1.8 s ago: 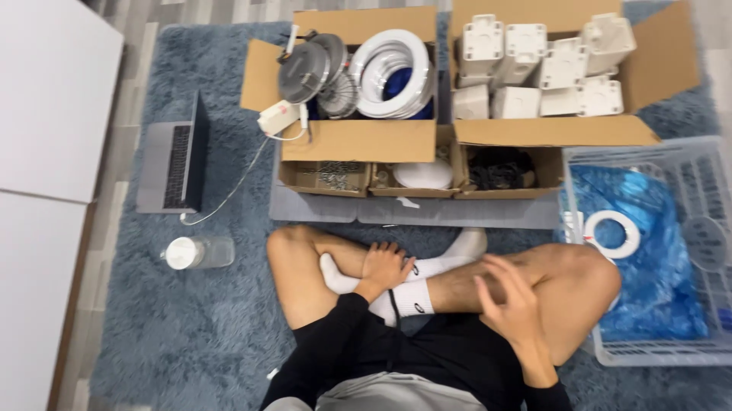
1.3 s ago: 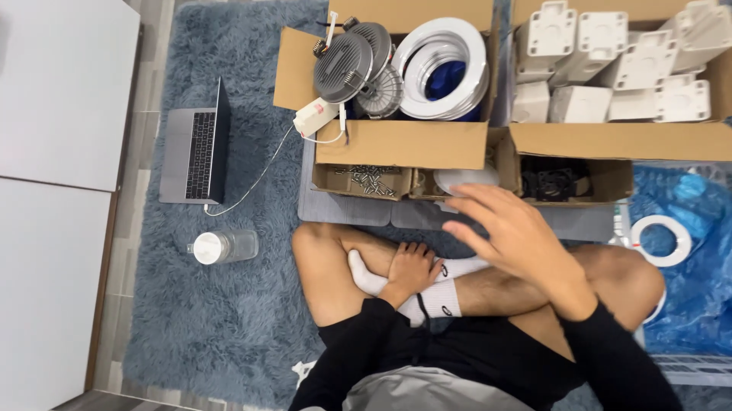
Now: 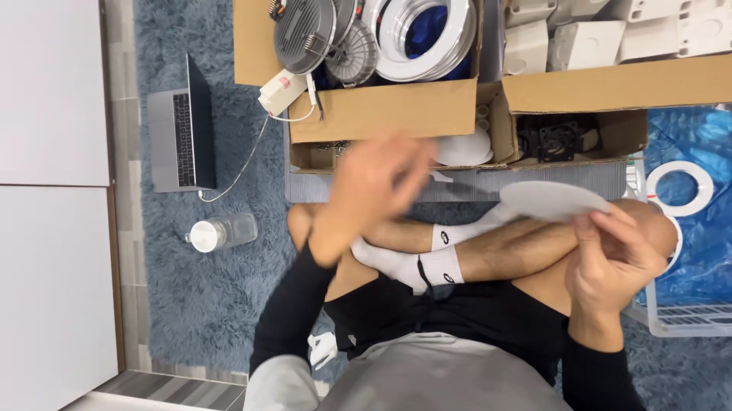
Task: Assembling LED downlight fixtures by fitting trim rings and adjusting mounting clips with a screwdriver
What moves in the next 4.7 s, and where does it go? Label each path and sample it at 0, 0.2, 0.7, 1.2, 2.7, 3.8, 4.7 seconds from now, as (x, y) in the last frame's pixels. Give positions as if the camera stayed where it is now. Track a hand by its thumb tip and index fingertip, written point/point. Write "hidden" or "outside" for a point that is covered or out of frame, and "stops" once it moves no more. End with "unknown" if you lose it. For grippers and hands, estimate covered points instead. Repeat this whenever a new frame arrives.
frosted white diffuser disc: (554, 200) (545, 214) (546, 214) (543, 212) (457, 209) (452, 209) (439, 128)
white trim ring: (420, 27) (420, 27) (428, 33) (427, 101) (449, 206) (447, 208) (431, 135)
left hand: (429, 158)/(420, 159) (449, 77)/(432, 38) (432, 48)/(433, 16) (358, 117)/(350, 88) (429, 236)/(417, 205) (432, 236)/(418, 203) (423, 179)/(399, 127)
right hand: (580, 217)/(595, 214) (566, 234)/(587, 221) (565, 238)/(587, 219) (563, 235)/(584, 218) (480, 227)/(492, 196) (484, 225)/(494, 201) (473, 160)/(481, 135)

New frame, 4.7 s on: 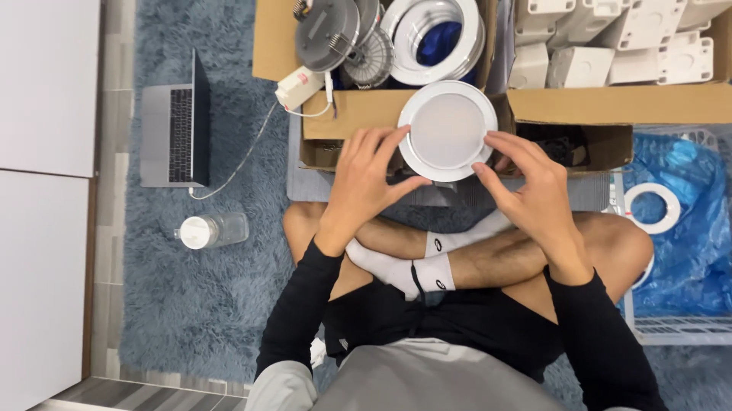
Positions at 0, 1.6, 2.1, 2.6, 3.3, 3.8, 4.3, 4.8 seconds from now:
frosted white diffuser disc: (447, 130) (463, 142) (463, 142) hidden hidden hidden hidden hidden
white trim ring: (447, 130) (477, 163) stops
gray LED housing with short white lead: hidden outside (383, 130) (454, 123) (453, 133) stops
left hand: (426, 180)/(408, 128) (312, 27)/outside (456, 188)/(352, 73) (464, 153)/(407, 84) (435, 148)/(427, 102) (438, 141)/(433, 101) (435, 136)/(431, 101) (436, 139)/(427, 105)

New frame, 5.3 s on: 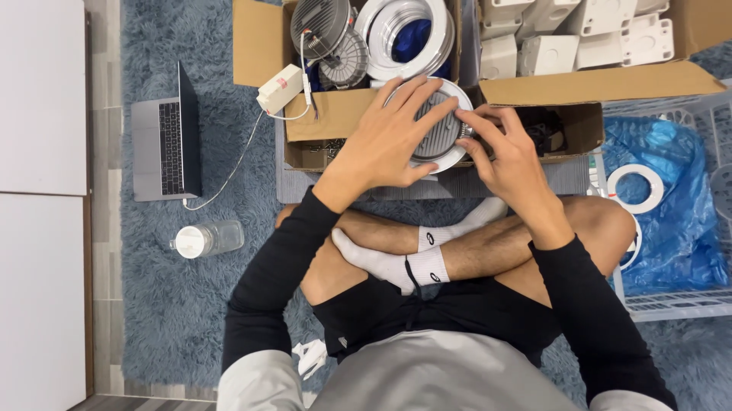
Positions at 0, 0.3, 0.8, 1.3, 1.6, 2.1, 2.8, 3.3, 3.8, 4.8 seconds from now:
white trim ring: (432, 126) (441, 129) (525, 192) (519, 223) (548, 262) (553, 267) (631, 252) outside (671, 162) (658, 180)
gray LED housing with short white lead: (432, 124) (432, 125) (461, 195) (470, 215) (481, 236) (481, 251) (581, 253) (726, 182) (674, 156) (662, 179)
left hand: (439, 165)/(454, 101) (433, 162)/(456, 98) (466, 244)/(463, 151) (476, 270)/(469, 171) (488, 288)/(478, 189) (460, 285)/(460, 212) (570, 290)/(584, 227) (469, 239)/(470, 226) (423, 213)/(416, 207) (410, 330)/(403, 326)
right hand: (461, 138)/(460, 110) (464, 140)/(464, 110) (457, 280)/(505, 150) (466, 290)/(502, 164) (486, 302)/(511, 181) (483, 315)/(499, 200) (559, 251)/(553, 252) outside/(724, 181) (657, 169)/(660, 173) (445, 328)/(443, 313)

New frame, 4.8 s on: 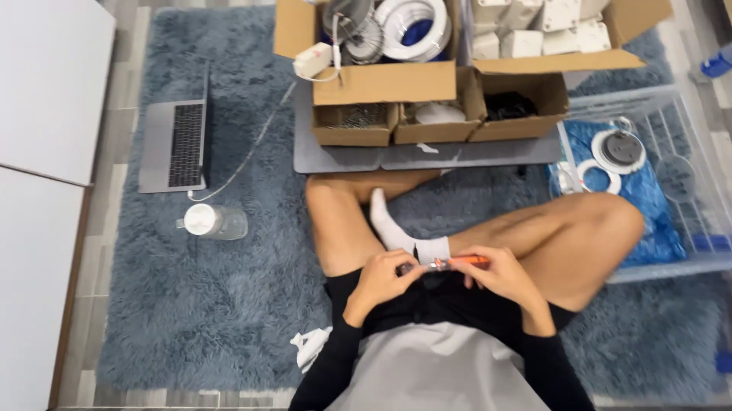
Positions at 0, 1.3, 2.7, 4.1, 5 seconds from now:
orange-handled screwdriver: (448, 264) (522, 252) (510, 233) (558, 233) (628, 247)
white trim ring: (411, 25) (411, 25) (411, 25) (411, 25) (406, 69)
low gray table: (428, 155) (424, 157) (429, 216) stops
left hand: (425, 269)/(417, 268) (404, 158)/(401, 155) (402, 218)/(398, 220) (411, 192)/(416, 190) (415, 92)/(417, 74)
right hand: (457, 266)/(453, 254) (542, 265)/(546, 250) (535, 242)/(541, 230) (601, 245)/(604, 237) (630, 269)/(631, 272)

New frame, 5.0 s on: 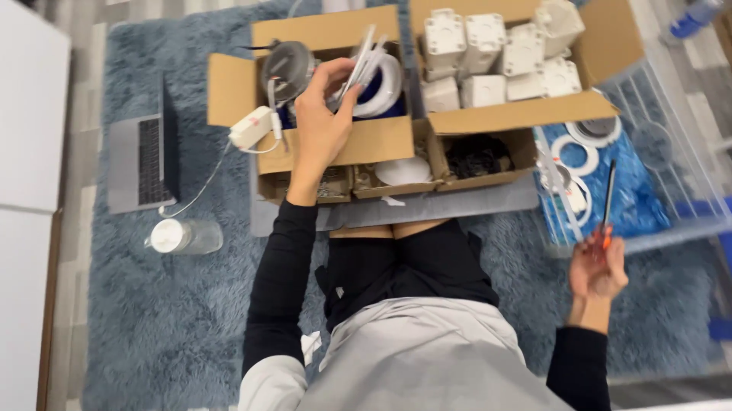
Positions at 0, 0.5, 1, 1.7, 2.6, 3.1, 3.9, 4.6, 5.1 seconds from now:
orange-handled screwdriver: (606, 223) (545, 254) (499, 257) hidden hidden (493, 262) stops
white trim ring: (358, 64) (354, 79) (299, 93) (408, 239) (407, 234) (384, 264) (409, 229) (378, 150) (373, 146)
white trim ring: (372, 78) (343, 119) (343, 119) (343, 119) (343, 119) (360, 142) (361, 102) (356, 83) (356, 83)
left hand: (357, 87)/(356, 69) (356, 97)/(352, 81) (283, 133)/(261, 116) (381, 239)/(381, 220) (409, 280)/(379, 222) (382, 162)/(380, 152) (379, 133)/(370, 117) (395, 199)/(387, 132) (392, 178)/(380, 131)
right hand: (610, 246)/(611, 248) (551, 277)/(557, 266) (500, 274)/(505, 256) (442, 241)/(436, 221) (438, 226)/(437, 208) (416, 256)/(412, 239) (450, 224)/(447, 200) (421, 167)/(417, 140) (384, 202)/(391, 192)

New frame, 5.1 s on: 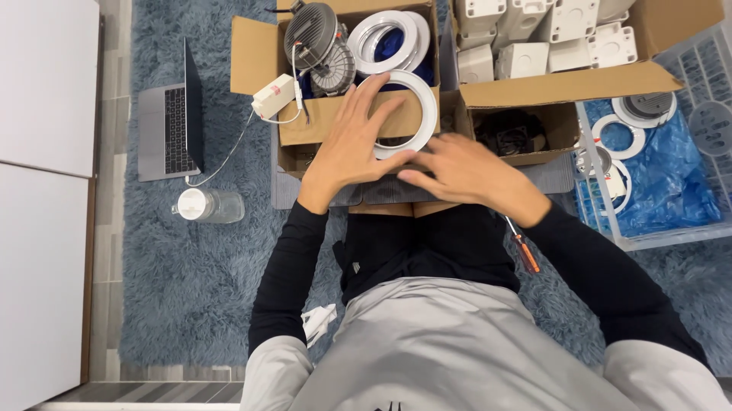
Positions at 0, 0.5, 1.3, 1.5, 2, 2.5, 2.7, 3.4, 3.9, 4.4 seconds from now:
white trim ring: (396, 115) (395, 117) (396, 117) (396, 117) (400, 118) (382, 125) stops
frosted white diffuser disc: hidden hidden (423, 141) (421, 138) (399, 119) (396, 121) (396, 121) (396, 121) hidden hidden
gray LED housing with wired white driver: (310, 35) (310, 35) (310, 35) (310, 35) (310, 35) (310, 35) (313, 32) (301, 18) (374, 67) (418, 90)
left hand: (414, 151)/(404, 100) (398, 136)/(397, 95) (437, 186)/(435, 126) (432, 179)/(427, 123) (410, 152)/(398, 104) (371, 82)/(350, 39) (339, 44)/(295, 0) (348, 41)/outside (454, 102)/outside (401, 101)/(379, 45)
right hand: (404, 177)/(412, 166) (416, 170)/(422, 167) (452, 146)/(456, 121) (450, 148)/(452, 121) (463, 161)/(456, 150) (467, 169)/(458, 162) (464, 173)/(456, 166) (449, 169)/(439, 158) (424, 183)/(480, 90) (480, 99)/(473, 70)

